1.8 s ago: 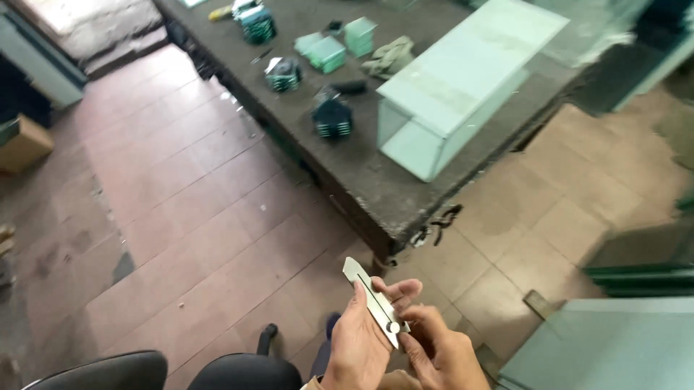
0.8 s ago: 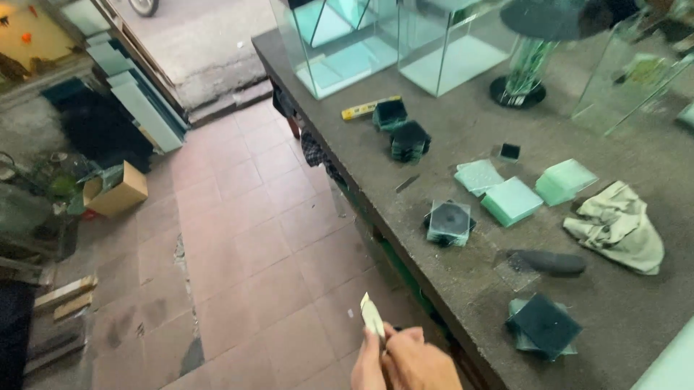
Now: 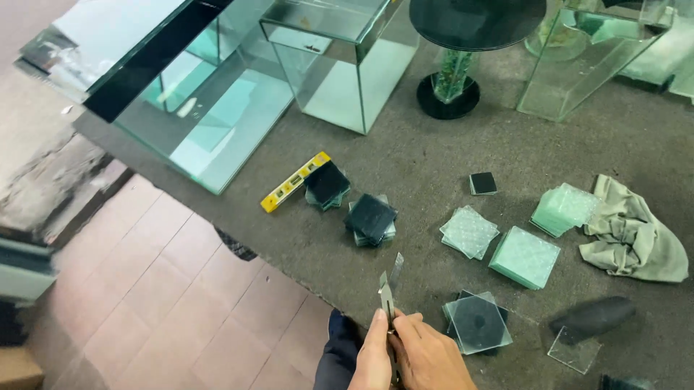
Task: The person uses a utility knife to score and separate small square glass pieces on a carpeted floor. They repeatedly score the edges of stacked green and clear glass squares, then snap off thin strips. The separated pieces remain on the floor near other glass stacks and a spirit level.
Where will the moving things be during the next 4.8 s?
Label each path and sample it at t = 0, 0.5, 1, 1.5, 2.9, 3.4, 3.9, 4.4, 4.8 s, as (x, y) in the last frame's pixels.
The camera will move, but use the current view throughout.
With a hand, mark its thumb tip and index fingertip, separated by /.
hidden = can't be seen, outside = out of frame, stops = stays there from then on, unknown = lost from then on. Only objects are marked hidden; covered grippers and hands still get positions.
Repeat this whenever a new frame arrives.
white utility knife: (388, 309) (366, 274) (377, 278) (383, 284) (395, 258) (389, 255) (380, 259) (372, 263) (371, 263)
left hand: (381, 314)/(409, 314) (360, 265)/(370, 285) (392, 271)/(391, 291) (373, 310)/(379, 279) (361, 214)/(360, 184) (362, 216)/(346, 202) (362, 214)/(348, 200) stops
right hand: (388, 338)/(391, 331) (363, 282)/(363, 289) (378, 288)/(383, 307) (378, 298)/(378, 301) (395, 267)/(387, 278) (385, 263)/(384, 276) (375, 267)/(374, 280) (367, 272)/(364, 285) (365, 273)/(363, 285)

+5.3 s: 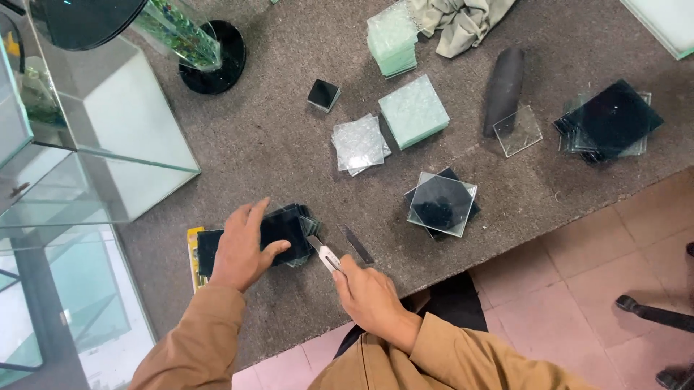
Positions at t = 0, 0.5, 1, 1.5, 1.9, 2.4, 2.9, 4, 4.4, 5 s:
white utility knife: (330, 260) (334, 265) (331, 255) (327, 252) (324, 245) (324, 256) (325, 264) (399, 251) (389, 255) (343, 232)
left hand: (288, 245)/(264, 202) (301, 263)/(286, 207) (305, 262)/(285, 211) (284, 255)/(245, 224) (283, 234)/(253, 230) (276, 231)/(255, 228) (275, 227)/(256, 224) (324, 242)/(262, 249) (308, 249)/(247, 235) (326, 261)/(273, 223)
right hand: (336, 276)/(347, 281) (340, 277)/(349, 284) (339, 266)/(344, 276) (334, 261)/(338, 273) (330, 254)/(336, 268) (327, 269)/(336, 281) (327, 277)/(337, 291) (403, 264)/(405, 282) (393, 274)/(393, 275) (356, 250)/(365, 246)

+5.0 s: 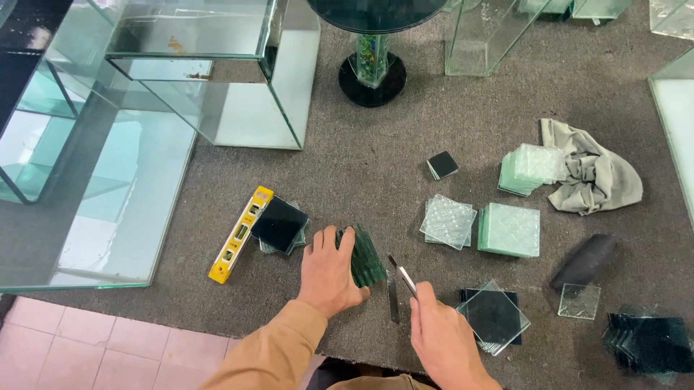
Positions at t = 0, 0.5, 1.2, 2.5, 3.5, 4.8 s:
white utility knife: (408, 282) (394, 285) (394, 283) (393, 278) (386, 283) (389, 275)
left hand: (367, 292)/(350, 233) (342, 248)/(326, 231) (346, 244)/(328, 230) (354, 249)/(338, 233) stops
right hand: (411, 304)/(419, 307) (405, 316)/(409, 314) (418, 314)/(411, 314) (422, 315)/(410, 304) (410, 324)/(399, 311) (408, 310)/(402, 299)

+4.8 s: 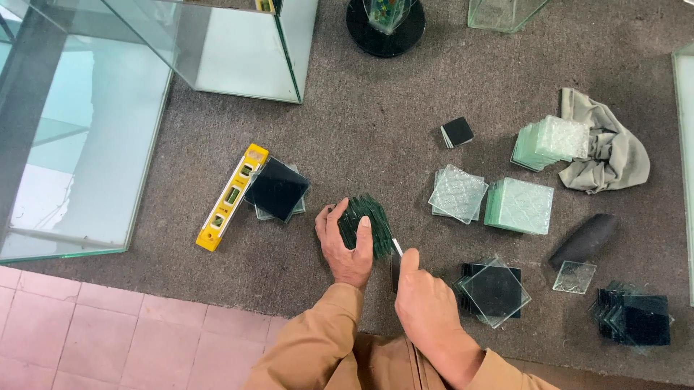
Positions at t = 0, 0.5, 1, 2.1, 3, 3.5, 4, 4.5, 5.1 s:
right hand: (416, 285)/(410, 273) (414, 281)/(406, 270) (422, 290)/(415, 284) (412, 297)/(403, 286) (426, 293)/(416, 287) (414, 275)/(419, 280) (430, 283)/(421, 276) (429, 280)/(424, 277) (425, 286)/(418, 283)

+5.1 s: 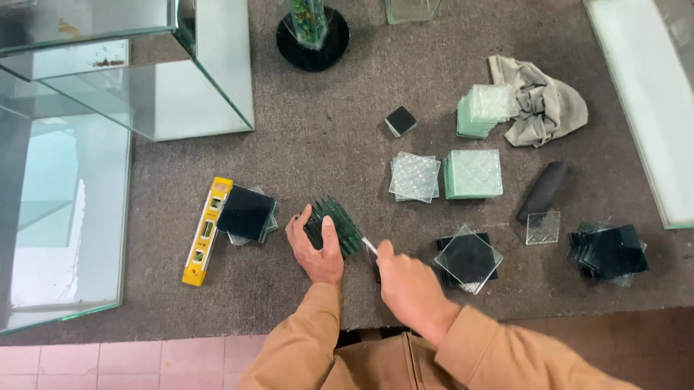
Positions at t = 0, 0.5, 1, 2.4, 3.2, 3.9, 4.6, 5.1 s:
white utility knife: (371, 248) (376, 266) (373, 253) (354, 219) (359, 215) (359, 200) stops
staggered stack of dark glass squares: (333, 226) (332, 228) (326, 214) (322, 207) stops
left hand: (326, 221)/(309, 208) (322, 221)/(308, 208) (303, 193)/(304, 197) (300, 182)/(296, 184) (318, 187)/(299, 190) stops
right hand: (394, 270)/(388, 269) (386, 287)/(395, 290) (382, 270)/(392, 276) (367, 236)/(370, 244) (365, 232)/(373, 236) (376, 218)/(384, 218) stops

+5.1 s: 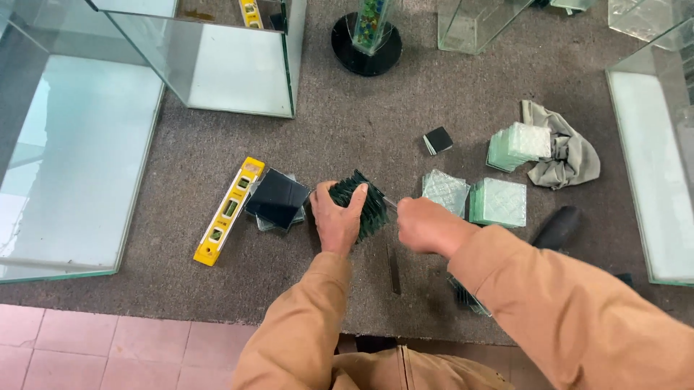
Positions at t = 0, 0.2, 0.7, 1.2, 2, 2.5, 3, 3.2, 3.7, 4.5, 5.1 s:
white utility knife: (391, 204) (392, 203) (393, 214) (393, 214) (391, 205) (391, 205) (387, 202) (389, 212) (387, 219) (384, 217) (384, 214)
left hand: (363, 185)/(337, 187) (361, 183)/(337, 186) (361, 185)/(336, 187) (363, 186)/(339, 187) (365, 185)/(340, 187) (365, 186)/(339, 187) (362, 183)/(338, 185) (361, 183)/(336, 186) (360, 181)/(334, 184) (385, 296)/(374, 277) (383, 284)/(382, 278)
right hand: (405, 224)/(411, 228) (407, 223)/(413, 226) (406, 236)/(411, 238) (401, 236)/(409, 241) (409, 227)/(414, 221) (407, 226)/(411, 227) (405, 221)/(407, 222) (406, 236)/(407, 236) (397, 246)/(401, 248) (400, 259)/(395, 245) (397, 248)/(394, 244)

